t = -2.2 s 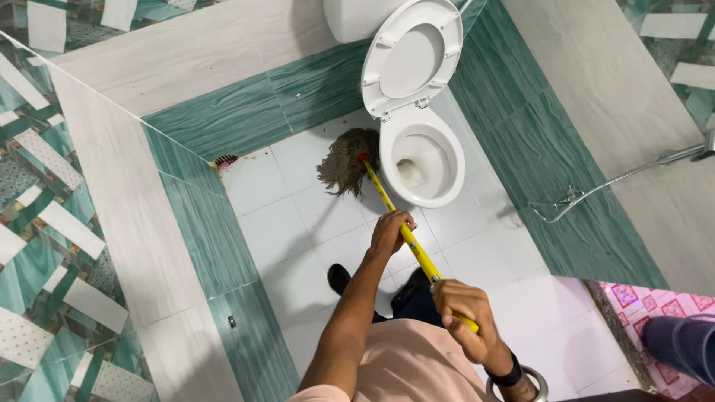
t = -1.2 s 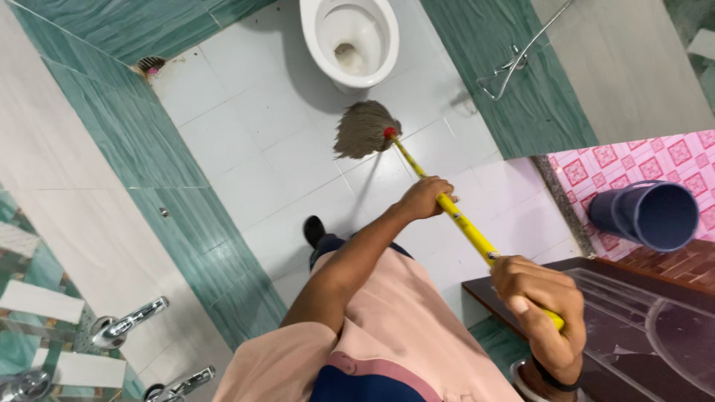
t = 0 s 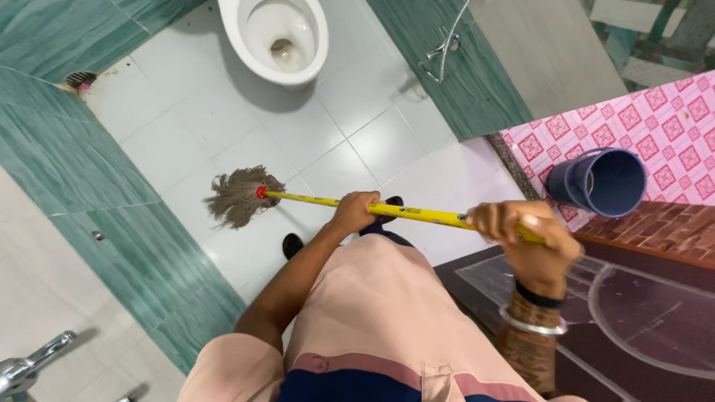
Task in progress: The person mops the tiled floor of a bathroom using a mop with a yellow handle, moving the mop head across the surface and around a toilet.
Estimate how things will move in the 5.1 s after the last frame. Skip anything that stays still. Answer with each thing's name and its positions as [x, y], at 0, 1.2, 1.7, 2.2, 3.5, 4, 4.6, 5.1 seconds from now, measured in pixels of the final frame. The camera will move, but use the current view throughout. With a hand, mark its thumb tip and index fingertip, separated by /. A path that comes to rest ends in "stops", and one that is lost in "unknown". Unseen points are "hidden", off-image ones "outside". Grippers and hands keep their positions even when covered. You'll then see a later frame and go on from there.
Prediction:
string mop with yellow handle: [374, 208] [392, 53] [443, 118] [369, 1] [483, 171] [490, 232] [478, 278] [382, 176]
left hand: [381, 210]/[373, 208] [400, 111]/[404, 109] [463, 168]/[473, 173] [372, 61]/[373, 59] [465, 205]/[468, 197] [476, 284]/[496, 278] [484, 327]/[487, 320] [374, 181]/[379, 165]
right hand: [535, 219]/[518, 242] [481, 141]/[476, 144] [582, 241]/[582, 251] [430, 61]/[437, 65] [545, 280]/[557, 277] outside/[547, 395] outside [467, 269]/[445, 268]

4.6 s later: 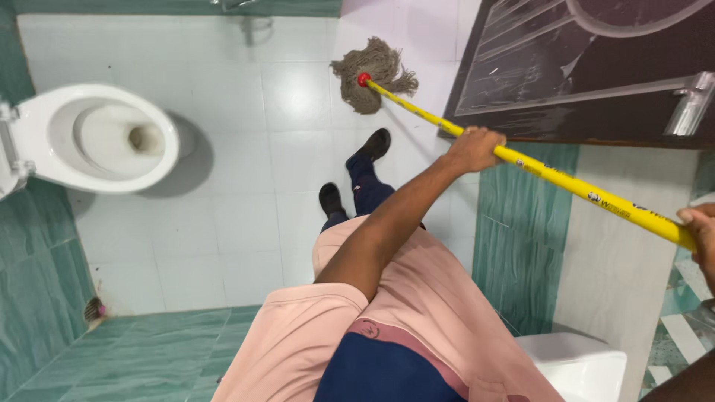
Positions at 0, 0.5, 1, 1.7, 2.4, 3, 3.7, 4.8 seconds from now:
string mop with yellow handle: [456, 130] [290, 169] [449, 215] [340, 200] [404, 258] [492, 290] [294, 277] [301, 307]
left hand: [500, 159]/[498, 150] [303, 160]/[290, 146] [448, 219]/[453, 201] [360, 188]/[352, 184] [401, 243]/[399, 215] [483, 278]/[483, 268] [305, 246]/[307, 236] [328, 279]/[319, 271]
right hand: [683, 218]/[679, 230] [413, 183]/[399, 200] [706, 384]/[632, 366] [530, 182]/[511, 196] [624, 361]/[583, 365] outside [394, 398]/outside outside/[437, 396]

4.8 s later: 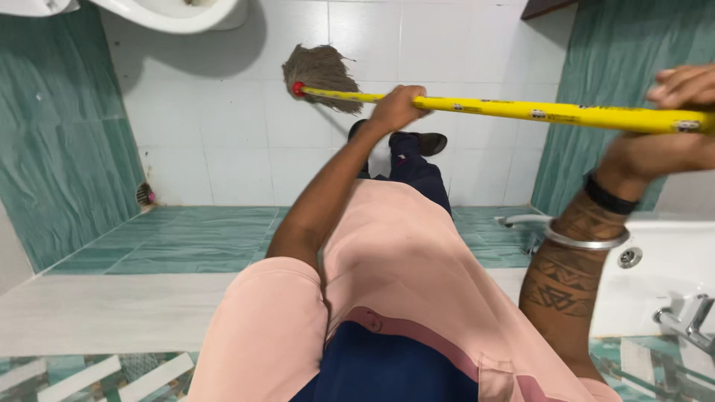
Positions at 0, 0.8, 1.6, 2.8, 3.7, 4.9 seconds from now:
string mop with yellow handle: [422, 103] [506, 150] [607, 120] outside outside [555, 119]
left hand: [428, 113]/[417, 107] [483, 155]/[496, 154] [564, 130]/[571, 127] outside [508, 50]/[508, 64] [482, 150]/[482, 154]
right hand: outside/[703, 99] outside/[711, 288] outside outside [617, 110]/[582, 91] [548, 228]/[533, 229]

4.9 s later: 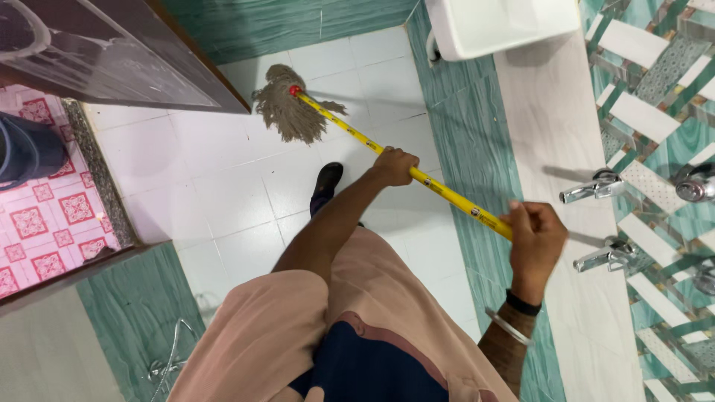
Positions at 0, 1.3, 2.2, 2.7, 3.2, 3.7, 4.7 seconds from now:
string mop with yellow handle: [382, 152] [474, 205] [306, 235] [453, 268] [462, 297] [334, 250] [496, 316]
left hand: [407, 175]/[410, 172] [464, 218]/[472, 215] [303, 222]/[303, 215] [441, 252]/[449, 251] [457, 289]/[468, 288] [355, 242]/[356, 233] [479, 296]/[490, 292]
right hand: [514, 201]/[514, 206] [569, 283]/[559, 272] [397, 259]/[391, 265] outside outside [460, 282]/[443, 286] outside

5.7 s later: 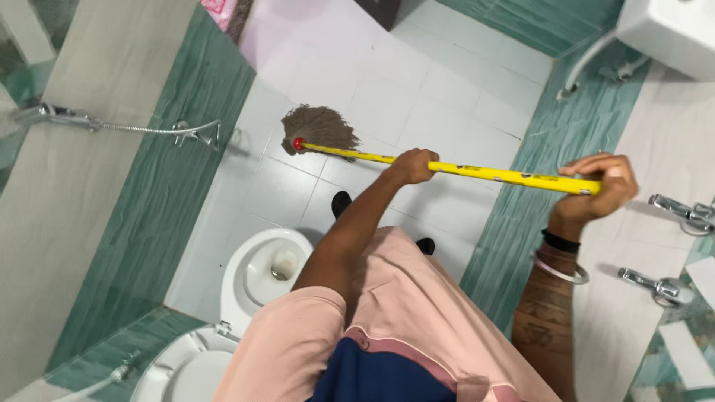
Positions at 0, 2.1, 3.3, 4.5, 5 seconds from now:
string mop with yellow handle: [433, 166] [368, 111] [350, 108] [342, 76] [373, 132]
left hand: [430, 171]/[436, 168] [375, 118]/[375, 109] [350, 109]/[344, 106] [332, 66]/[325, 61] [361, 123]/[353, 126]
right hand: [627, 177]/[590, 170] outside outside outside outside/[351, 14]

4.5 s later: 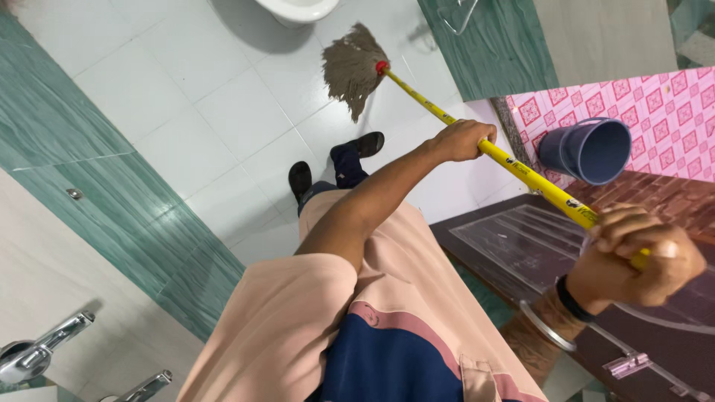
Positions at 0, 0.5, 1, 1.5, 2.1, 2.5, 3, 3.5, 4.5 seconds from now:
string mop with yellow handle: [485, 146] [419, 144] [287, 166] [539, 31] [515, 47] outside outside outside [605, 24]
left hand: [478, 151]/[487, 148] [422, 144]/[425, 135] [305, 160]/[301, 150] [499, 58]/[508, 52] [506, 99]/[507, 101] [496, 28]/[500, 28] outside [532, 68]/[528, 63] [557, 41]/[577, 33]
right hand: [673, 259]/[626, 255] [601, 178]/[564, 168] [424, 111]/[414, 137] outside [667, 165]/[651, 157] [669, 33]/[659, 32] outside outside/[686, 87] outside

